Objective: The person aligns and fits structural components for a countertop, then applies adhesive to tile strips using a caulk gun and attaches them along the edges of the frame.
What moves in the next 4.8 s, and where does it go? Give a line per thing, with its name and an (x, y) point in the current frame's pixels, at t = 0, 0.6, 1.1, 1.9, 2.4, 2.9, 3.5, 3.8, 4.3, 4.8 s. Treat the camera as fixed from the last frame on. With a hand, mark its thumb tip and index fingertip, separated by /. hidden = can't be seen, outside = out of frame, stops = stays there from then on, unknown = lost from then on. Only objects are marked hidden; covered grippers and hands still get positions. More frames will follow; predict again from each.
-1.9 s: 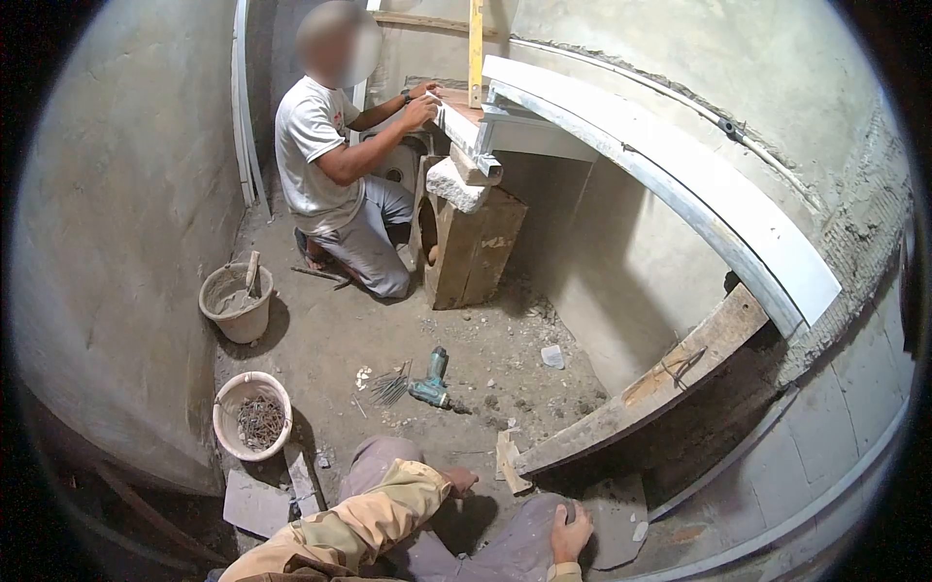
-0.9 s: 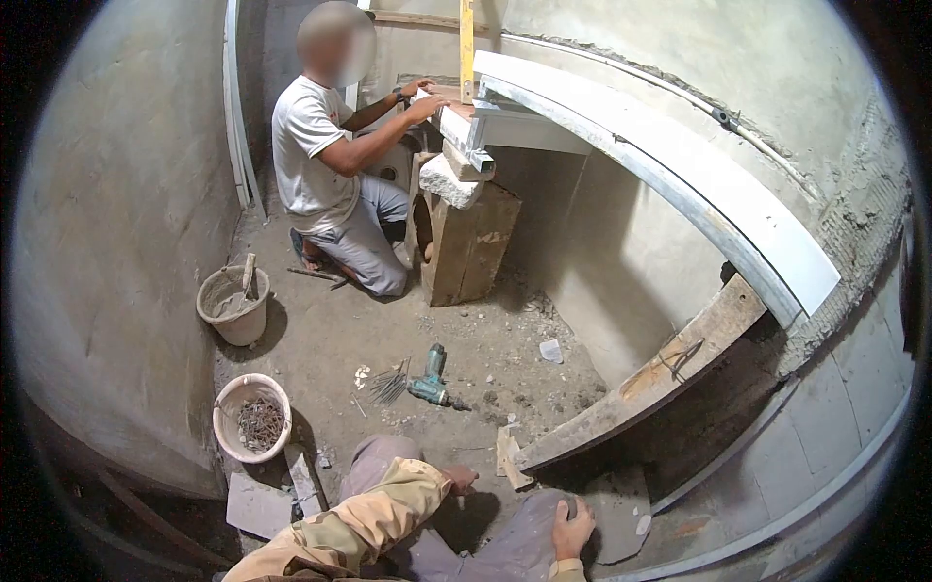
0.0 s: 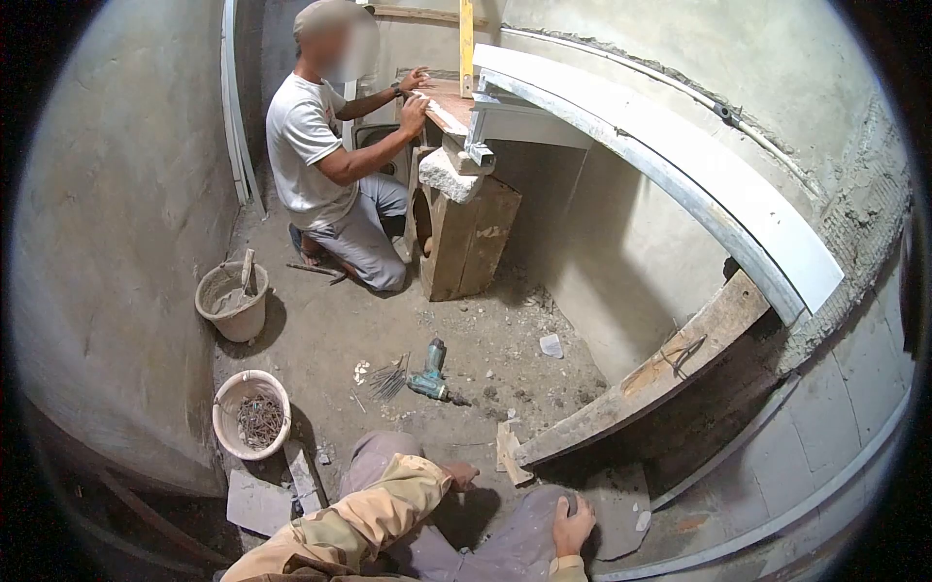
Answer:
left hand: (472, 489)/(474, 475) (472, 487)/(473, 475) (471, 487)/(475, 476) (475, 493)/(480, 480) (480, 490)/(478, 483) (479, 492)/(486, 477) (491, 490)/(498, 476) (479, 501)/(485, 489) (478, 529)/(469, 521) (328, 456)/(324, 457)
right hand: (563, 502)/(576, 492) (563, 502)/(577, 494) (563, 501)/(578, 492) (565, 506)/(578, 499) (564, 510)/(575, 504) (564, 505)/(577, 497) (563, 505)/(576, 500) (573, 512)/(586, 505) (610, 565)/(618, 564) outside

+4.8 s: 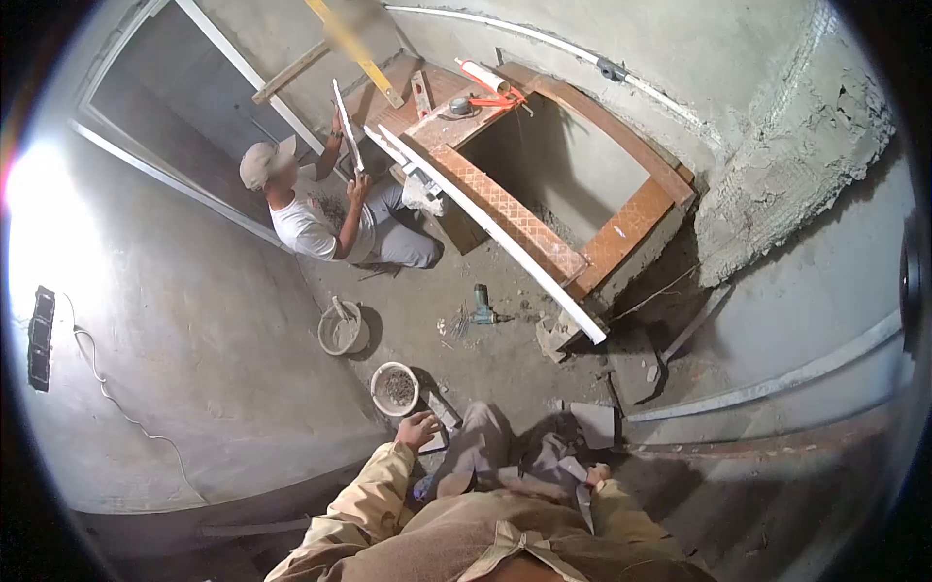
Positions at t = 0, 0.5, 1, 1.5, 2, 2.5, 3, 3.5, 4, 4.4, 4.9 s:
long tile strip with white face and terracotta back: (454, 196) (454, 196) (454, 196) (454, 196) (454, 196) (454, 196) (418, 165) (421, 168) stops
left hand: (432, 416)/(433, 413) (425, 271)/(437, 272) (430, 178)/(443, 192) (451, 179)/(457, 191) (451, 180)/(456, 191) (450, 176)/(455, 191) (451, 181)/(453, 194) (456, 186)/(456, 199) (454, 181)/(454, 192) stops
right hand: (578, 476)/(587, 478) (582, 449)/(583, 451) unknown

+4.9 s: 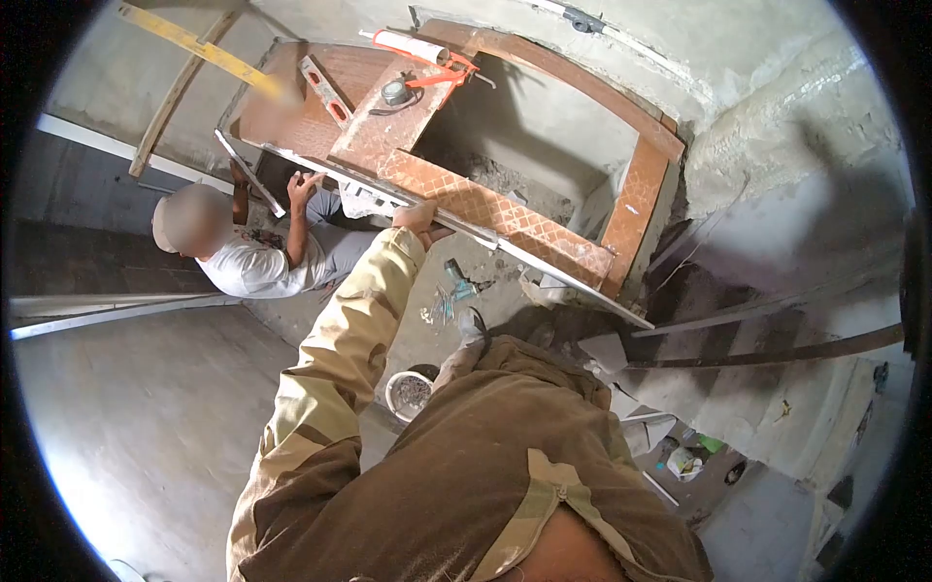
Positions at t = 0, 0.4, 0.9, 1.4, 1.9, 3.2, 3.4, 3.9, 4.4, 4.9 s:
long tile strip with white face and terracotta back: (393, 201) (396, 206) (371, 245) (296, 265) (321, 334) (350, 375) (350, 374) (360, 356) (360, 350) (347, 344)
left hand: (437, 199)/(436, 202) (429, 210)/(431, 212) (392, 269)/(398, 265) (295, 330)/(294, 301) (303, 415)/(311, 386) (330, 443)/(338, 412) (330, 439)/(337, 409) (344, 415)/(347, 392) (342, 405)/(349, 380) (337, 399)/(339, 374)

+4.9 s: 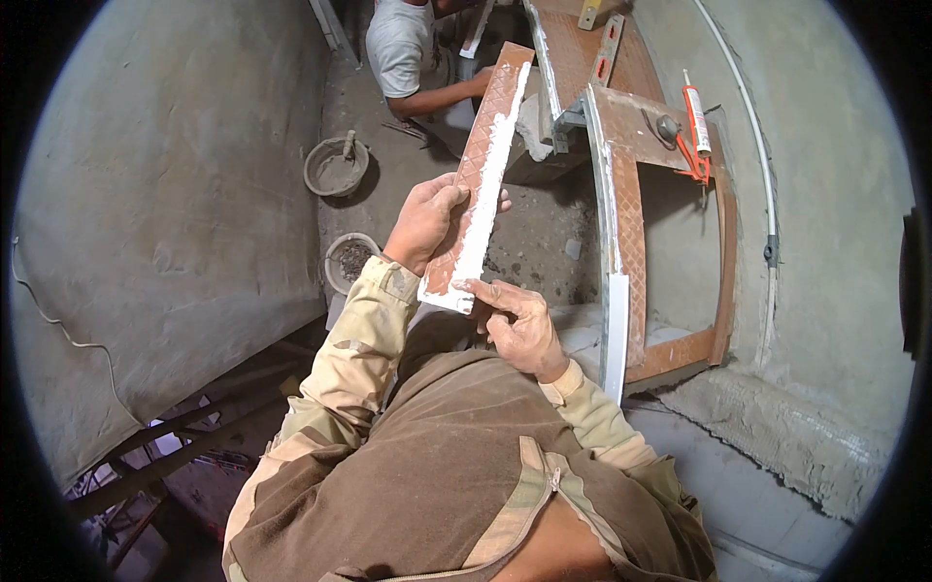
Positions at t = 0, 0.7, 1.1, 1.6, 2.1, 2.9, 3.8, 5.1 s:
long tile strip with white face and terracotta back: (482, 175) (471, 179) (454, 191) (445, 217) (436, 222) (447, 223) (453, 229) (470, 230)
left hand: (465, 191)/(489, 182) (456, 189)/(475, 184) (439, 214)/(457, 209) (431, 245)/(443, 236) (425, 251)/(435, 242) (432, 252)/(444, 244) (438, 256)/(449, 249) (455, 257)/(468, 248)
right hand: (504, 317)/(462, 283) (592, 324)/(577, 283) (650, 224)/(635, 183) (627, 117)/(595, 90) (634, 121)/(598, 105) (633, 129)/(608, 123) (626, 133)/(602, 130) (643, 180)/(619, 166)

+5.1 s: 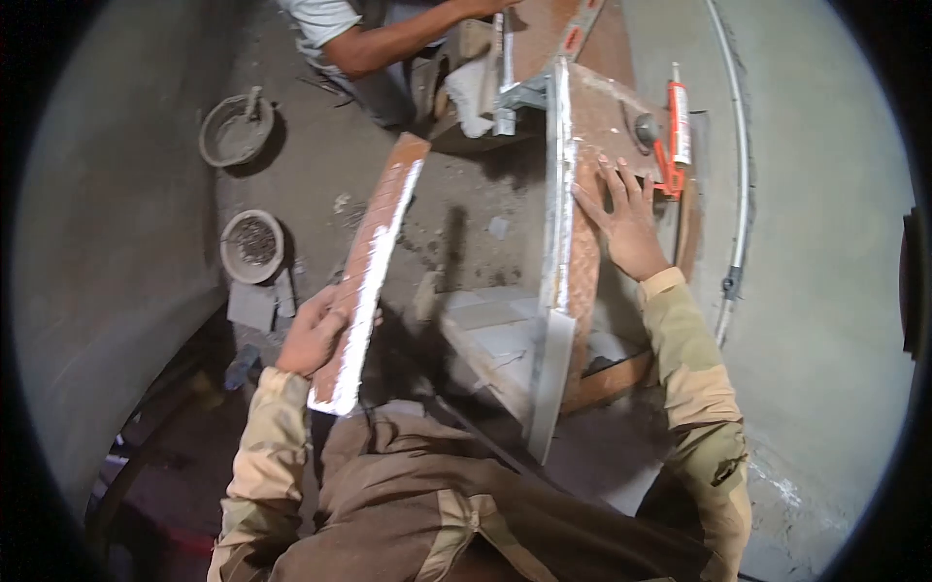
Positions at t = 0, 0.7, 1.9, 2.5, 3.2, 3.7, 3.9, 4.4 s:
long tile strip with white face and terracotta back: (366, 272) (367, 329) (361, 344) (357, 346) (355, 362) (357, 360) (359, 357) (354, 343)
left hand: (346, 314)/(364, 295) (339, 386)/(358, 365) (334, 388)/(356, 367) (339, 384)/(363, 360) (342, 386)/(366, 377) (344, 382)/(370, 363) (347, 379)/(374, 359) (345, 362)/(369, 342)
right hand: (612, 214)/(583, 190) (486, 190)/(466, 152) (446, 314)/(411, 276) (421, 387)/(378, 362) (406, 431)/(361, 417) (406, 458)/(361, 446) (407, 467)/(363, 458) (414, 482)/(371, 473)

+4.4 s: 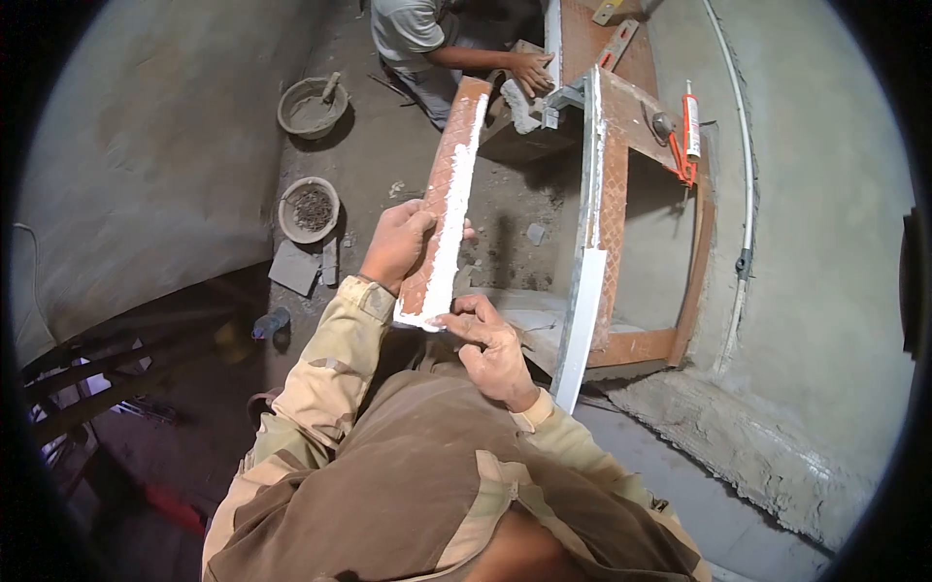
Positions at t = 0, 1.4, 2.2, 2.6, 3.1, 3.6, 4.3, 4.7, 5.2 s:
long tile strip with white face and terracotta back: (446, 204) (361, 238) (358, 243) (378, 231) (445, 210) (578, 430) (737, 285) (664, 218) (610, 148)
left hand: (435, 216)/(456, 209) (350, 256)/(364, 254) (350, 261)/(362, 258) (368, 246)/(381, 245) (421, 240)/(436, 232) (547, 502)/(523, 443) (851, 181)/(836, 251) (657, 99)/(659, 120) (598, 95)/(604, 100)
right hand: (474, 347)/(438, 320) (646, 182)/(606, 159) (637, 147)/(608, 133) (643, 182)/(613, 160) (635, 272)/(637, 237) (646, 268)/(680, 245) (685, 364)/(688, 367) (629, 370)/(628, 371) (611, 285)/(619, 281)

